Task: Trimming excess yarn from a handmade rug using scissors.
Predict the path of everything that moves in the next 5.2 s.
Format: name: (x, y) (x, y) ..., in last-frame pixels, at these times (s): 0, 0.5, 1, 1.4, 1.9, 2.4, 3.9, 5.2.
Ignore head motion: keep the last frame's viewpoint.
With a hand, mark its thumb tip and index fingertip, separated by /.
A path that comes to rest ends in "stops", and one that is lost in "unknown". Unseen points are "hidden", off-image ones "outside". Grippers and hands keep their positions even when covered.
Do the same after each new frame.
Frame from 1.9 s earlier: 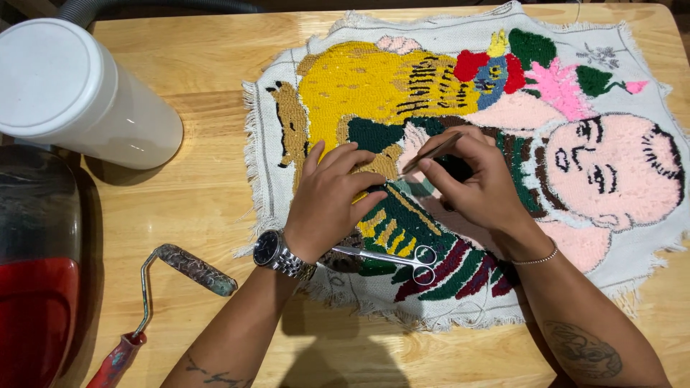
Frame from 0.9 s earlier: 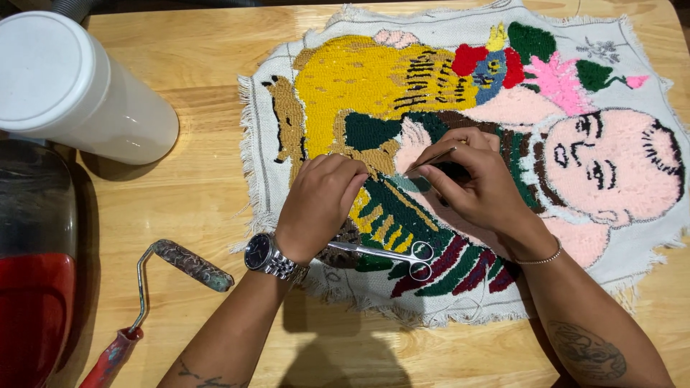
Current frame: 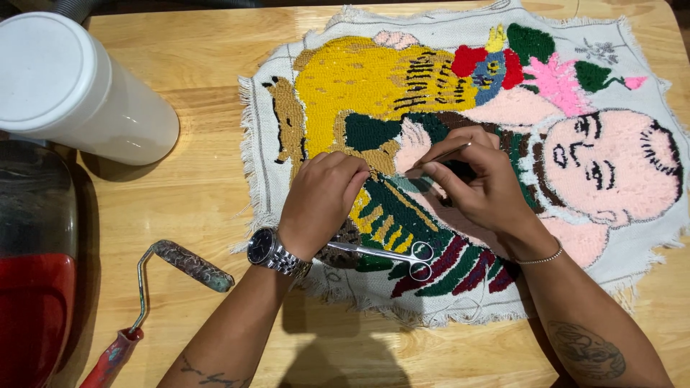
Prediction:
metal tweezers: (438, 157) (428, 161) (434, 156) (445, 145) (498, 123) (494, 136) (400, 162) (389, 163)
left hand: (367, 174)/(363, 172) (378, 173)/(375, 168) (389, 171)/(385, 166) (398, 185)/(391, 160) (422, 175)/(417, 173) (401, 169)/(403, 160) (375, 207)/(359, 173) (362, 188)/(359, 166)
right hand: (426, 173)/(422, 166) (419, 177)/(414, 166) (426, 170)/(423, 162) (434, 156)/(433, 146) (482, 133)/(482, 121) (478, 149)/(478, 137) (391, 177)/(389, 165) (382, 178)/(383, 166)

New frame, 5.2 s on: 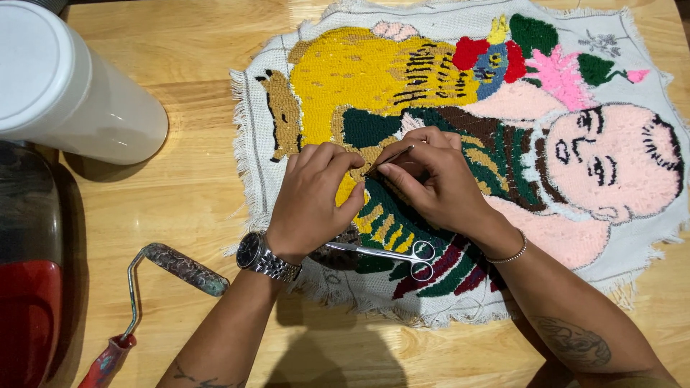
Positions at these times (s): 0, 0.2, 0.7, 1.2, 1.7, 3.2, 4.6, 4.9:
metal tweezers: (389, 161) (387, 163) (394, 158) (391, 160) (405, 149) (404, 152) (478, 130) (500, 126)
left hand: (362, 186)/(358, 164) (366, 190)/(359, 164) (366, 191)/(359, 165) (366, 190)/(359, 164) (366, 191)/(358, 163) (367, 192)/(359, 163) (378, 162)/(373, 159) (437, 190)/(430, 184)
right hand: (382, 177)/(384, 163) (381, 178)/(381, 164) (385, 173)/(385, 163) (384, 178)/(384, 165) (393, 162)/(394, 154) (394, 165)/(395, 157) (464, 140)/(467, 127) (485, 134)/(487, 124)

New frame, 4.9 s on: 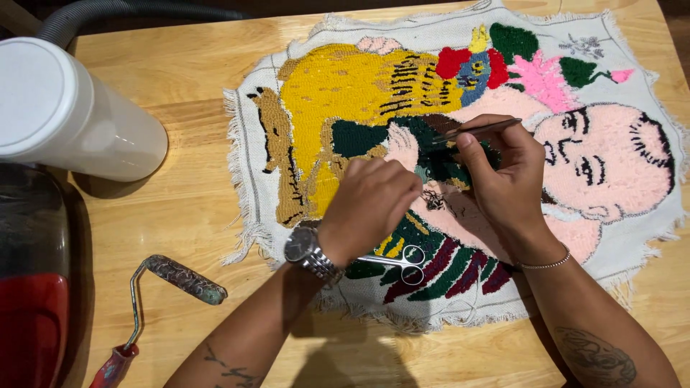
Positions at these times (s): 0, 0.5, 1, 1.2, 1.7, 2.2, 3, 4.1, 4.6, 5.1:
metal tweezers: (477, 130) (482, 127) (478, 139) (475, 143) (476, 144) (403, 227) (398, 221) stops
silver scissors: (379, 260) (379, 260) (379, 260) (379, 260) (379, 260) (379, 260) (427, 188) (431, 151) stops
left hand: (420, 194)/(415, 189) (385, 165)/(359, 124) (374, 170)/(346, 119) (379, 172)/(355, 121) (402, 165)/(397, 116) (369, 170)/(349, 116) (359, 157)/(353, 123) (380, 145)/(380, 108) stops
right hand: (462, 138)/(463, 129) (470, 135)/(470, 124) (468, 150)/(464, 140) (465, 155)/(462, 145) (464, 152)/(460, 144) (423, 254)/(414, 233) (455, 224)/(449, 202) (462, 186)/(448, 156) (468, 185)/(446, 152) (466, 182)/(447, 151)

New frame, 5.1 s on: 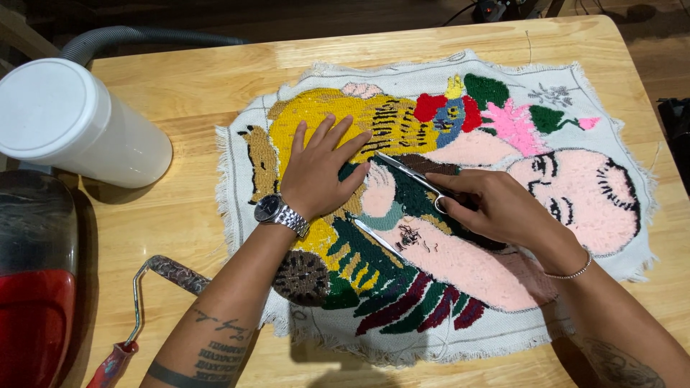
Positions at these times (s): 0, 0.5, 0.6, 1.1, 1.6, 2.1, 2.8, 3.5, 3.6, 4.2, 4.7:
silver scissors: (413, 176) (420, 177) (421, 180) (441, 164) (439, 158) (459, 143) (482, 135) (451, 166) stops
left hand: (367, 167)/(368, 133) (367, 166)/(365, 137) (367, 163)/(369, 141) (376, 147)/(374, 146) (409, 228)/(407, 225) (376, 190)/(350, 137) (394, 185)/(380, 134) (401, 168)/(395, 123) (401, 168)/(395, 123) (402, 158)/(398, 130) (405, 128)/(401, 128)
right hand: (445, 204)/(428, 175) (449, 207)/(434, 178) (450, 211)/(436, 178) (470, 197)/(459, 171) (466, 192)/(454, 172) (476, 181)/(472, 160) (494, 180)/(495, 161) (488, 194)/(467, 166) (485, 192)/(463, 163) (486, 191)/(469, 160) (492, 191)/(470, 163)

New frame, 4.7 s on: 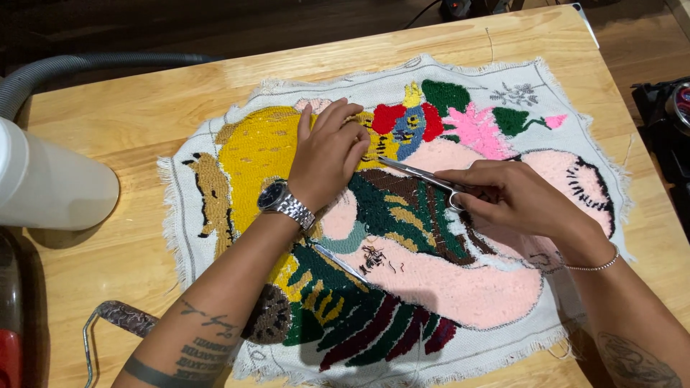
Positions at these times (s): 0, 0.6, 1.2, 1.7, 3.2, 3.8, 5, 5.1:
silver scissors: (423, 176) (410, 170) (420, 170) (411, 170) (405, 170) (418, 170) stops
right hand: (461, 202)/(436, 174) (453, 198)/(422, 169) (453, 199)/(434, 168) (444, 198)/(423, 168) (439, 198)/(418, 168) (444, 198)/(430, 168) (451, 197)/(435, 166) (451, 197)/(436, 165)

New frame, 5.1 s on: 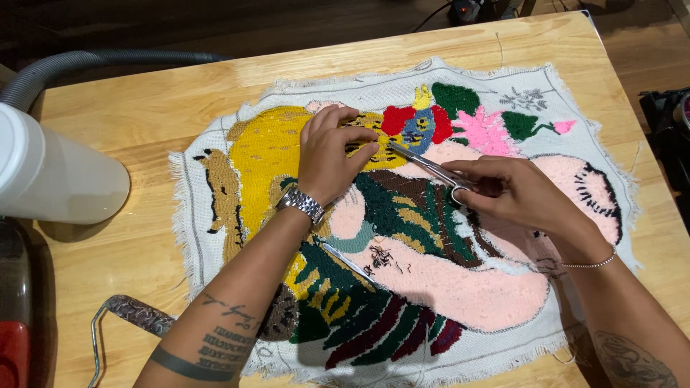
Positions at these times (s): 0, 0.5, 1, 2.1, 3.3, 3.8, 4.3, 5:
silver scissors: (429, 167) (430, 189) (416, 181) (416, 175) (475, 129) (484, 116) (439, 149) (430, 146)
left hand: (375, 147)/(373, 139) (360, 135)/(356, 134) (380, 248)/(377, 243) (361, 168)/(355, 159) (383, 129)/(384, 126) (376, 138)/(382, 125) (404, 172)/(389, 114) (403, 173)/(389, 113)
right hand: (458, 198)/(443, 166) (466, 212)/(448, 183) (445, 220)/(431, 191) (428, 185)/(429, 173) (473, 150)/(462, 148) (498, 151)/(466, 147) (476, 176)/(464, 151) (465, 167)/(445, 145)

